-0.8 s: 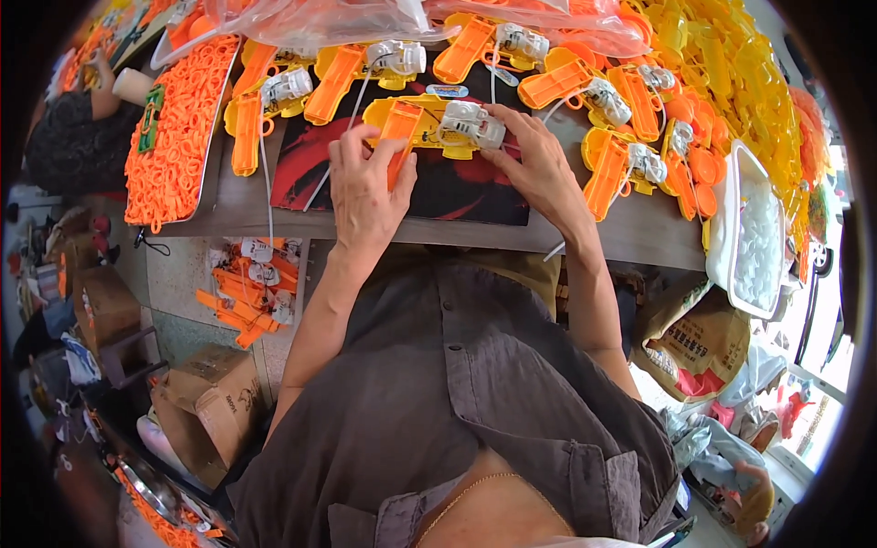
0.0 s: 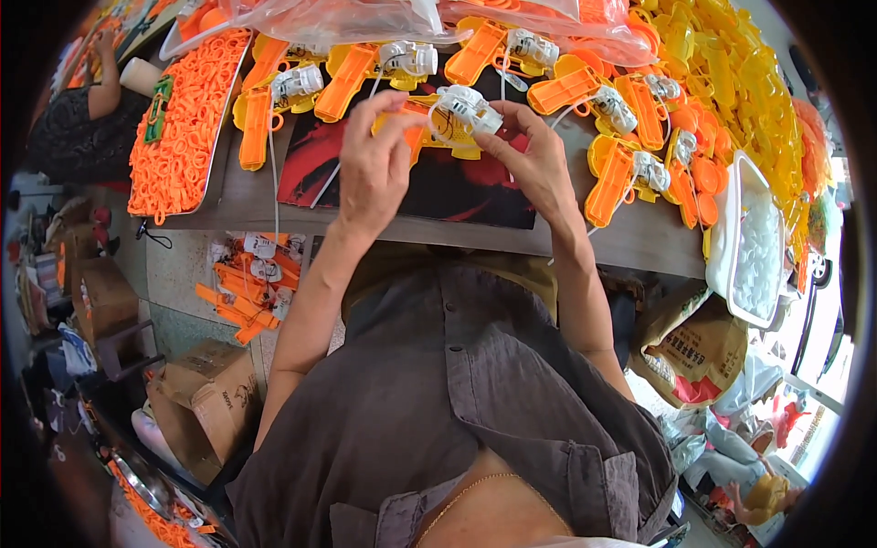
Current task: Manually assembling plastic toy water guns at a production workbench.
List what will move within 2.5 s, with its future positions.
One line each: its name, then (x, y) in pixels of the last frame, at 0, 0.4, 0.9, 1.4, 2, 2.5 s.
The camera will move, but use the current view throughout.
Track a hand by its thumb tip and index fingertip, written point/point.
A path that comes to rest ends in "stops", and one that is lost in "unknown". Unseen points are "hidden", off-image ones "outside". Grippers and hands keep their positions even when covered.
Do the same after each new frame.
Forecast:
white pump mechanism with tube: (467, 111) (480, 118) (450, 106) stops
left hand: (409, 137)/(427, 115) (450, 119)/(481, 87) (442, 127)/(441, 86) stops
right hand: (480, 137)/(493, 110) (483, 141)/(503, 103) (487, 185)/(495, 173) (448, 153)/(447, 141) (456, 137)/(464, 129) (462, 163)/(472, 101)

